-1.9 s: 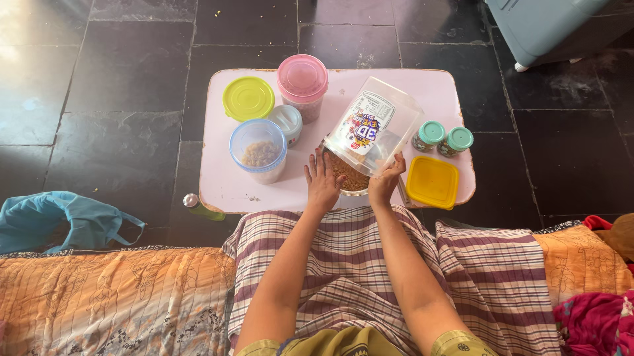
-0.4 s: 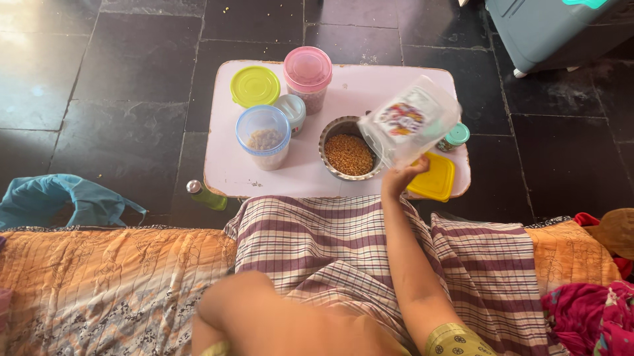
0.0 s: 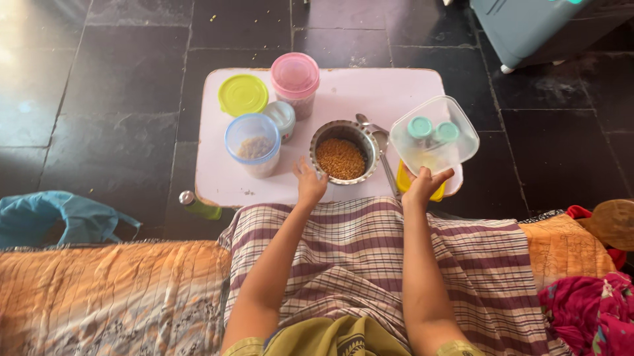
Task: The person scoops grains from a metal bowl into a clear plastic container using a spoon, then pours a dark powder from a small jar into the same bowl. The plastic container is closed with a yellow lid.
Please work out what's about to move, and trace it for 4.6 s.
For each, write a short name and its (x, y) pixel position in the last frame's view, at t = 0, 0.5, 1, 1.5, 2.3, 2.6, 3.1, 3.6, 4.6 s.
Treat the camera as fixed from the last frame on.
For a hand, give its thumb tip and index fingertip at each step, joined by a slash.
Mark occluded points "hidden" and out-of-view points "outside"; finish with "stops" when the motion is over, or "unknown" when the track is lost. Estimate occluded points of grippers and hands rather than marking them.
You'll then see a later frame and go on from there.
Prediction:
clear plastic container: (433, 136) (377, 115) (364, 126) stops
metal bowl of grains: (344, 152) (318, 175) (308, 176) (313, 163) stops
large steel spoon: (385, 161) (385, 161) (385, 161) (385, 161) (385, 161) (385, 161) (387, 177) (383, 203) (265, 171)
left hand: (328, 175)/(303, 155) (291, 177)/(283, 159) (283, 185)/(270, 173) (297, 179)/(277, 171) (303, 183)/(289, 168) (304, 185)/(291, 169) (306, 184)/(291, 169) (303, 186)/(287, 169) (302, 184)/(283, 167)
right hand: (423, 169)/(452, 166) (387, 142)/(401, 131) (376, 141)/(379, 134) (387, 182)/(397, 180) (385, 185)/(393, 179) (390, 189)/(396, 183) (388, 193)/(409, 192) (428, 187)/(425, 185) (353, 167)/(355, 171)

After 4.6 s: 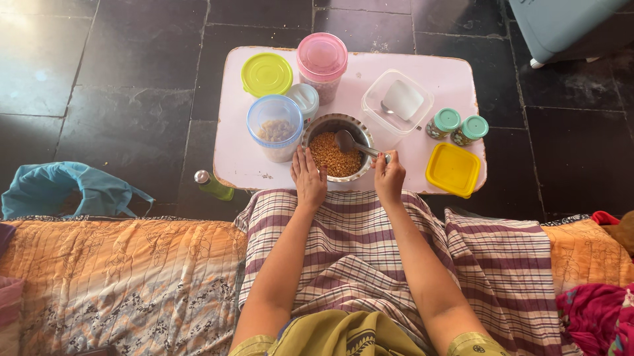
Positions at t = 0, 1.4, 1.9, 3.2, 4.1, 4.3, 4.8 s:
large steel spoon: (362, 147) (372, 150) (421, 119) (345, 157) (375, 155) stops
left hand: (324, 167)/(306, 149) (327, 166)/(310, 145) (327, 166)/(310, 145) (334, 171)/(317, 146) (344, 165)/(337, 138) (346, 160)/(339, 133) (344, 151)/(337, 127)
right hand: (380, 154)/(380, 158) (410, 163)/(408, 164) (456, 143)/(454, 140) (355, 170)/(356, 164) (378, 164)/(384, 159) (382, 169)/(386, 164) (375, 174)/(378, 167)

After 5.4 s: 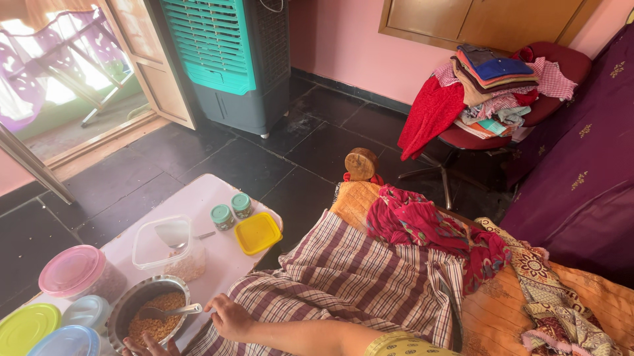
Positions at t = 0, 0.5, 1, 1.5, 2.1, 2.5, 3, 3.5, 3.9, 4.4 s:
large steel spoon: (171, 311) (171, 311) (171, 311) (171, 311) (171, 311) (171, 311) (162, 332) (149, 328) (173, 319) (178, 322)
left hand: (169, 325)/(140, 318) (173, 324)/(144, 319) (175, 327)/(144, 322) (176, 329)/(145, 324) (187, 335)/(156, 328) (191, 340)/(147, 346) (186, 341)/(139, 353) (187, 342)/(140, 352) (187, 342)/(142, 349) (188, 342)/(144, 348)
right hand: (213, 316)/(208, 310) (214, 318)/(208, 311) (217, 318)/(212, 310) (206, 323)/(214, 309) (205, 333)/(212, 330) (209, 336)/(216, 327) (200, 312)/(206, 314) (194, 315)/(193, 312) (209, 296)/(216, 302) (220, 289)/(224, 296)

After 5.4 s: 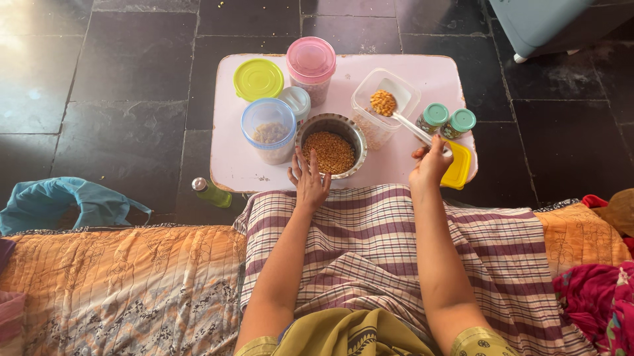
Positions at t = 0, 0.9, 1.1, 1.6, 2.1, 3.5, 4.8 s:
large steel spoon: (406, 122) (377, 128) (367, 136) (354, 155) (352, 162) (410, 114) (352, 160)
right hand: (437, 136)/(434, 139) (382, 161)/(381, 164) (375, 167)/(376, 169) (367, 164)/(368, 168) (378, 163)/(377, 170) (421, 134)/(418, 138) (379, 162)/(380, 169)

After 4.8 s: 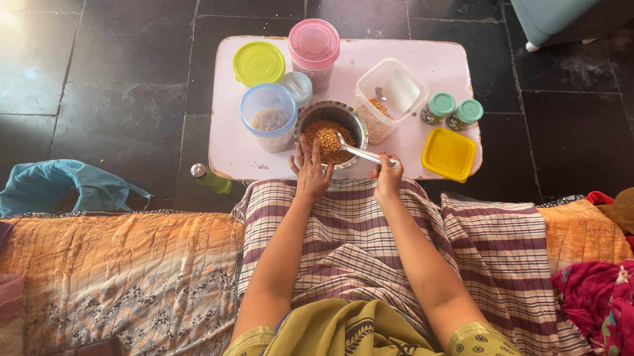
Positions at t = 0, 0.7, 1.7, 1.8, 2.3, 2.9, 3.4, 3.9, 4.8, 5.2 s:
large steel spoon: (355, 150) (400, 117) (355, 134) (358, 135) (357, 152) (364, 144) (411, 112) (407, 104) (355, 151) (356, 146)
right hand: (382, 153)/(382, 160) (434, 132)/(435, 136) (359, 149)/(361, 146) (363, 147)/(364, 144) (371, 150)/(370, 159) (395, 149)/(396, 155) (442, 124)/(440, 130) (415, 132)/(412, 132) (369, 147)/(368, 155) (385, 149)/(386, 156)

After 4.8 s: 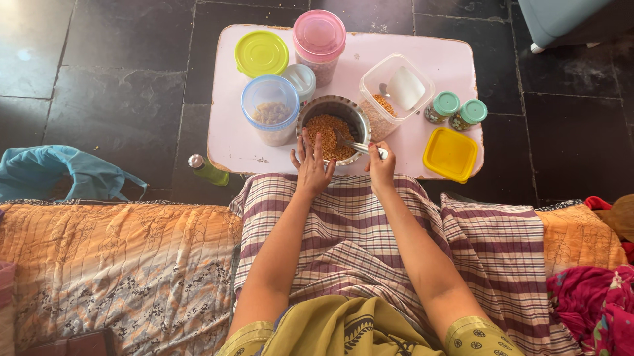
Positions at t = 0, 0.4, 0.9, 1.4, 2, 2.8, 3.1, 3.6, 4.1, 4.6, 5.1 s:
large steel spoon: (357, 146) (358, 142) (392, 119) (429, 110) (354, 138) (359, 147) (370, 140) (406, 114) (409, 104) (358, 133) (351, 148)
right hand: (372, 143)/(370, 152) (388, 146)/(388, 153) (430, 135)/(430, 138) (450, 125)/(444, 132) (361, 155)/(363, 155) (387, 151)/(387, 157) (401, 147)/(402, 155) (438, 128)/(439, 130) (415, 133)/(414, 136) (365, 142)/(366, 145) (372, 148)/(371, 154)

